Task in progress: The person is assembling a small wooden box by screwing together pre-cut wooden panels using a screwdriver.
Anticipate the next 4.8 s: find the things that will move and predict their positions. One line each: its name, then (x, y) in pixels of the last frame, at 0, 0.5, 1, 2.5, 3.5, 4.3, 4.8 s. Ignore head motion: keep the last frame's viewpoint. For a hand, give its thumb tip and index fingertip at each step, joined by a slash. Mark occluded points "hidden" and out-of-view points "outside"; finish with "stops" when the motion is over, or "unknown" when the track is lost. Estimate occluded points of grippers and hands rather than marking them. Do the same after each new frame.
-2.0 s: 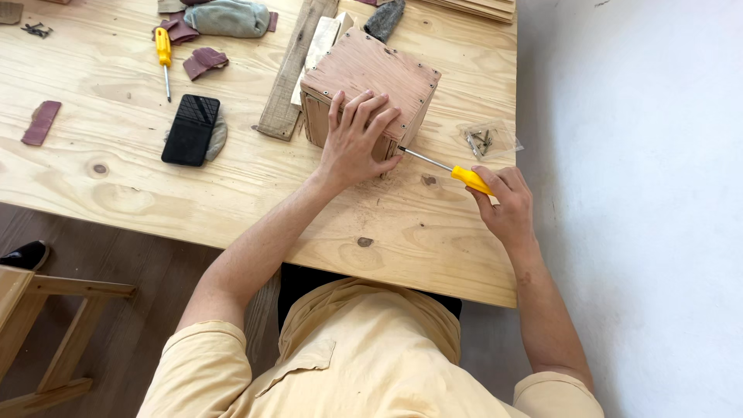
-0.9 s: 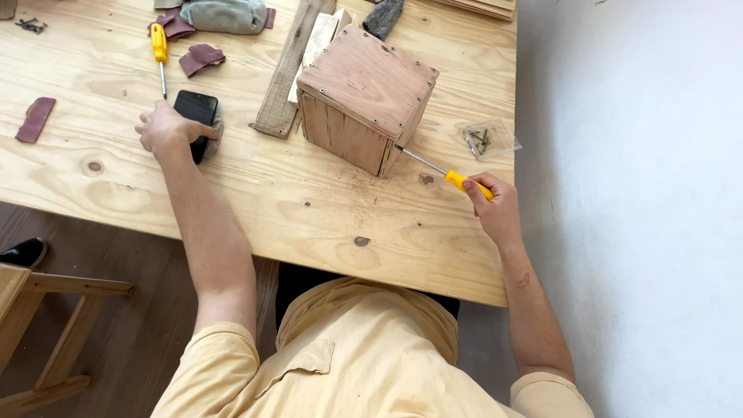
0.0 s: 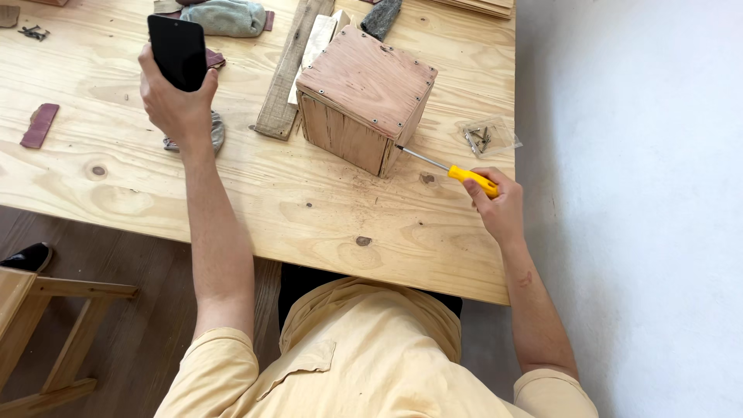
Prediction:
black smartphone: (179, 52) (178, 53) (196, 123) (188, 132) stops
left hand: (211, 72)/(155, 50) (213, 66)/(157, 49) (216, 142)/(175, 117) (396, 155)/(401, 113) (408, 150)/(399, 112) (407, 152)/(399, 113) (400, 151)/(399, 113)
right hand: (466, 178)/(464, 183) (465, 178)/(467, 181) (466, 181)/(472, 175) (464, 186)/(464, 185) (475, 175)/(479, 170) (466, 184)/(485, 169) (469, 187)/(486, 169)

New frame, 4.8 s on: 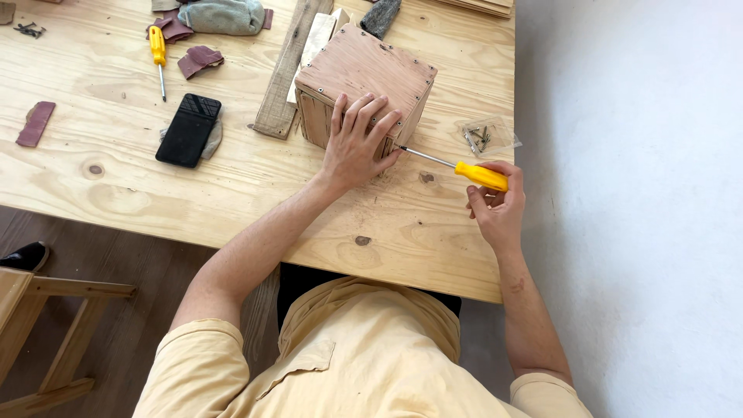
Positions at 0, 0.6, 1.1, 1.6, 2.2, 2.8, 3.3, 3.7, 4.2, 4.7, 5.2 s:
small wooden box: (366, 96) (364, 94) (365, 95) (366, 96) (367, 95) (368, 95) (361, 96) (367, 96) (360, 108) (362, 114) (366, 105)
yellow-handled screwdriver: (459, 168) (459, 170) (464, 180) (451, 203) (451, 203) (451, 203) (451, 203) (451, 203) (451, 203) (451, 203) (481, 165)
left hand: (401, 148)/(400, 110) (399, 148)/(400, 109) (399, 148)/(401, 110) (399, 150)/(401, 110) (400, 151)/(402, 109) (322, 72)/(325, 77) (337, 147)/(294, 87) (333, 168)/(309, 140) (357, 183)/(349, 172) (373, 197)/(357, 154) (392, 147)/(396, 97)
right hand: (471, 185)/(488, 167) (475, 184)/(486, 166) (476, 190)/(484, 175) (424, 166)/(427, 164) (443, 141)/(443, 138) (413, 132)/(420, 114) (412, 135)/(427, 68) (421, 136)/(387, 99) (407, 117)/(404, 95) (429, 122)/(428, 99) (484, 174)/(482, 167)

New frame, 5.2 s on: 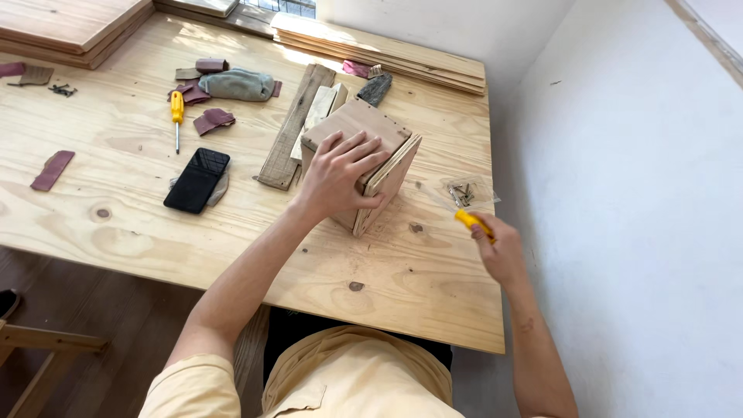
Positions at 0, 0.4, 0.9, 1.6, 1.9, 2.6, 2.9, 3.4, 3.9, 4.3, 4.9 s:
yellow-handled screwdriver: (463, 216) (448, 194) (448, 191) (450, 186) stops
right hand: (467, 225)/(465, 219) (466, 202)/(457, 192) (472, 191)/(458, 193) (459, 197)/(476, 183) (459, 201)/(477, 186) (473, 196)/(485, 184) (471, 197)/(482, 184) (462, 199)/(483, 185) (460, 204)/(485, 187) (471, 198)/(484, 189) (463, 203)/(487, 188)

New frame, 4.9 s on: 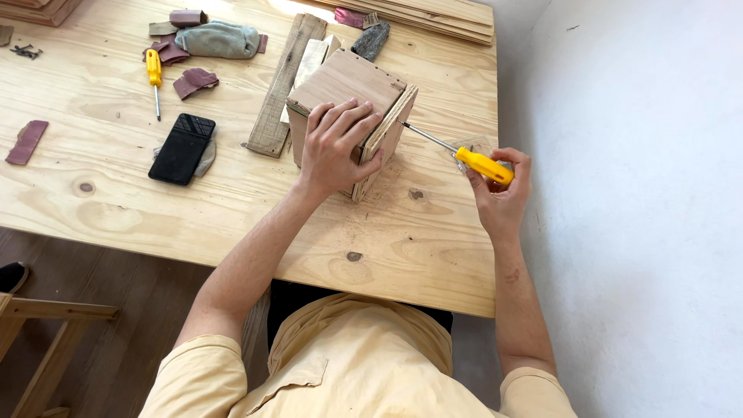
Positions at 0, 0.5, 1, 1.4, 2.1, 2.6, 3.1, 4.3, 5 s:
yellow-handled screwdriver: (460, 153) (461, 152) (461, 152) (461, 152) (464, 149) (465, 153) (549, 184) (453, 162) (447, 167)
left hand: (382, 153)/(382, 118) (383, 153)/(382, 119) (382, 153)/(381, 119) (382, 153)/(381, 118) (398, 116)/(402, 126) (403, 121)/(405, 124) (442, 151)/(447, 155) (380, 163)/(359, 104) (390, 161)/(363, 104)
right hand: (470, 169)/(496, 152) (493, 164)/(496, 151) (492, 163)/(496, 147) (474, 171)/(498, 145) (485, 163)/(500, 150) (482, 164)/(503, 149) (560, 195)/(574, 189) (473, 167)/(475, 159) (458, 180)/(480, 156)

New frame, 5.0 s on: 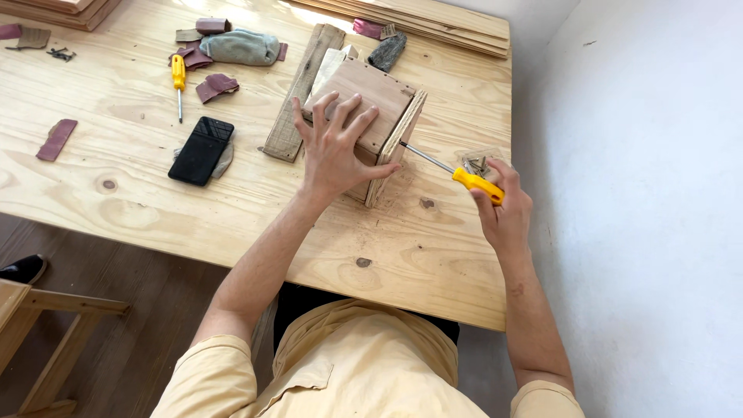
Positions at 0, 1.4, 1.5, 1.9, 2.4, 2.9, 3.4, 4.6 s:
yellow-handled screwdriver: (457, 174) (456, 171) (455, 174) (456, 171) (455, 170) (455, 173) (459, 210) (452, 229)
left hand: (400, 166)/(376, 110) (388, 155)/(390, 128) (389, 154)/(390, 127) (388, 154)/(390, 128) (388, 154)/(391, 128) (391, 148)/(394, 130) (402, 148)/(403, 147) (393, 82)/(339, 39)
right hand: (468, 188)/(491, 164) (466, 190)/(490, 167) (482, 184)/(482, 169) (467, 192)/(487, 168) (470, 191)/(491, 169) (468, 189)/(488, 170) (470, 219)/(477, 201) (462, 236)/(462, 230)

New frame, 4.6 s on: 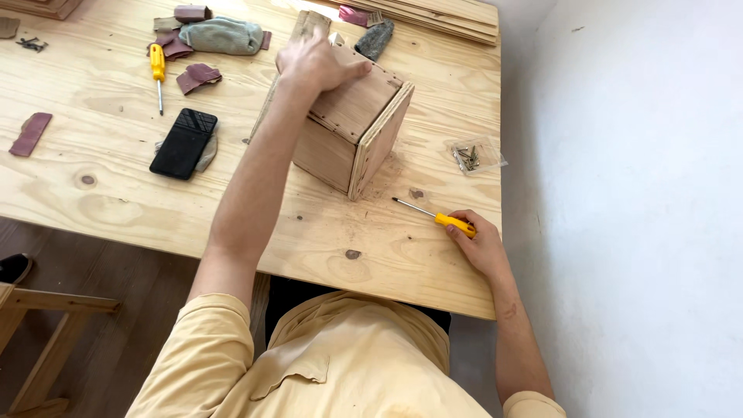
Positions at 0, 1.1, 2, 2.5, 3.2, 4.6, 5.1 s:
small wooden box: (345, 121) (362, 123) (371, 118) stops
yellow-handled screwdriver: (439, 218) (460, 187) (444, 190) (445, 188) (446, 187) (445, 191) (452, 193)
left hand: (376, 69)/(320, 25) (333, 126)/(309, 118) (366, 154)/(334, 105) (395, 175)/(380, 116) (391, 166)/(372, 124) stops
right hand: (449, 226)/(449, 220) (474, 197)/(472, 185) (457, 197)/(457, 188) (458, 200)/(461, 193) (458, 201)/(479, 185) (478, 203)/(470, 190) (465, 204)/(471, 193)

